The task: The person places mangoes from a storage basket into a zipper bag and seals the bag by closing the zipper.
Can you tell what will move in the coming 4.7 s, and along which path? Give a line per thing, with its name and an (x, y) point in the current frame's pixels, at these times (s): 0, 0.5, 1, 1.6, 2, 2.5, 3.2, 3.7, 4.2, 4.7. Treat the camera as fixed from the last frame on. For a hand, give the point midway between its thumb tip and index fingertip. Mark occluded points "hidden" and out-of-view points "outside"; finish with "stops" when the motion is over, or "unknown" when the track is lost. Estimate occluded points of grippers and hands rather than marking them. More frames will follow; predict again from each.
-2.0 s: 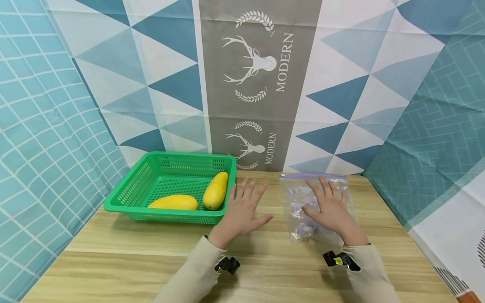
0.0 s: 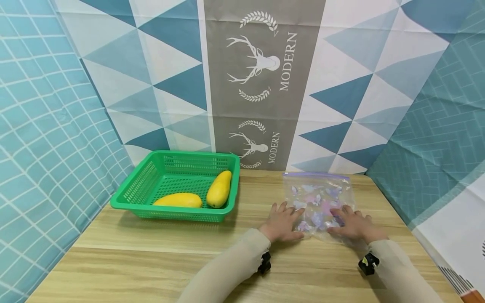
clear printed zipper bag: (321, 208) (321, 209) (319, 208) (314, 205) (317, 215) (319, 224) (319, 235) (315, 238) (310, 239) (307, 217)
left hand: (302, 224) (297, 225) (292, 221) (293, 203) (290, 206) (288, 209) (282, 217) (280, 220) (278, 221) (276, 225)
right hand: (327, 222) (328, 224) (332, 223) (330, 210) (327, 207) (321, 202) (321, 211) (324, 215) (330, 216) (338, 188)

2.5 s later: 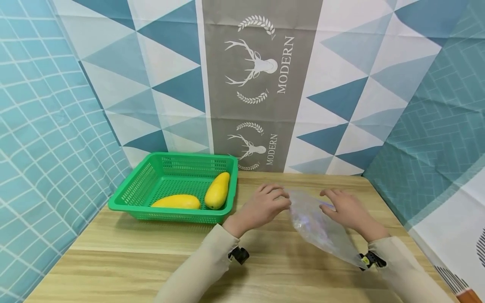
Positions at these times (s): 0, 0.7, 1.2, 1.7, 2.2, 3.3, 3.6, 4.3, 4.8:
clear printed zipper bag: (317, 224) (317, 235) (313, 238) (308, 240) (305, 218) (309, 208) (308, 207) (298, 207) (297, 213)
left hand: (285, 210) (280, 217) (278, 221) (276, 221) (274, 226) (264, 224) (272, 213) (278, 181) (281, 179)
right hand: (319, 202) (319, 211) (321, 216) (328, 217) (335, 189) (345, 167) (344, 167) (330, 176) (320, 189)

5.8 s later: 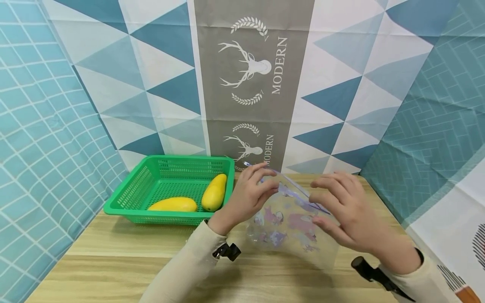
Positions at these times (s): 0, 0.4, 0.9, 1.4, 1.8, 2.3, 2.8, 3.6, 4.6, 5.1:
clear printed zipper bag: (290, 219) (293, 221) (295, 221) (296, 221) (299, 215) (308, 202) (312, 201) (302, 216) (302, 222) (306, 224)
left hand: (274, 190) (274, 192) (278, 195) (276, 194) (271, 192) (266, 194) (262, 199) (261, 212) (256, 220) (258, 223)
right hand: (310, 210) (323, 179) (295, 183) (302, 184) (314, 177) (332, 170) (342, 170) (315, 193) (310, 202) (308, 204)

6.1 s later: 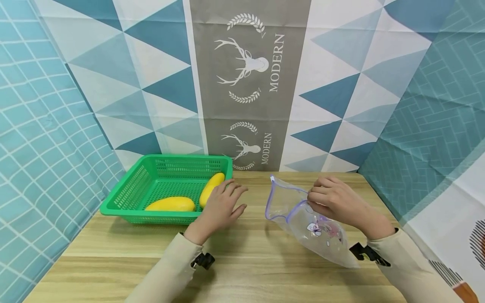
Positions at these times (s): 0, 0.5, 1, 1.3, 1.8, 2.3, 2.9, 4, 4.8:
yellow mango: (211, 189) (211, 189) (211, 189) (215, 191) (214, 190) (212, 190) (210, 189) (208, 172) (229, 172)
left hand: (242, 198) (217, 184) (212, 187) (211, 190) (212, 194) (210, 194) (209, 193) (205, 175) (220, 177)

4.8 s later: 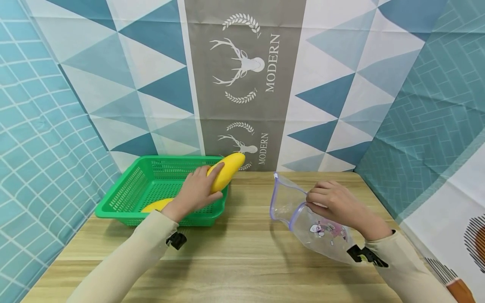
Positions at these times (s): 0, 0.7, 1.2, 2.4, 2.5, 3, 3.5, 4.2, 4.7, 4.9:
clear printed zipper bag: (312, 222) (311, 216) (307, 215) (300, 218) (299, 218) (298, 218) (296, 221) (292, 221) (293, 223) (295, 229)
yellow mango: (225, 173) (242, 179) (253, 188) (263, 199) (264, 201) (269, 200) (270, 200) (267, 199) (272, 205) (295, 234)
left hand: (217, 178) (231, 189) (241, 197) (252, 205) (251, 204) (257, 204) (262, 201) (267, 202) (269, 205) (269, 206)

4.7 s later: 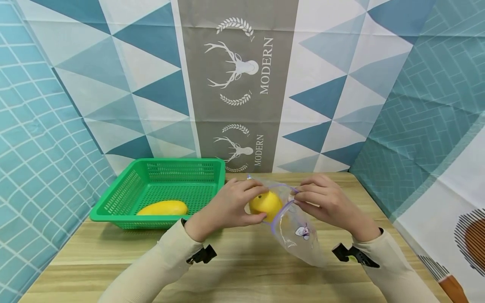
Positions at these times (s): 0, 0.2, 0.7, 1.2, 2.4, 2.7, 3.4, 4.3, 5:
yellow mango: (266, 205) (289, 233) stops
left hand: (264, 206) (264, 207) (261, 207) (258, 205) (219, 198) (207, 196) (181, 190) (177, 196) (177, 203)

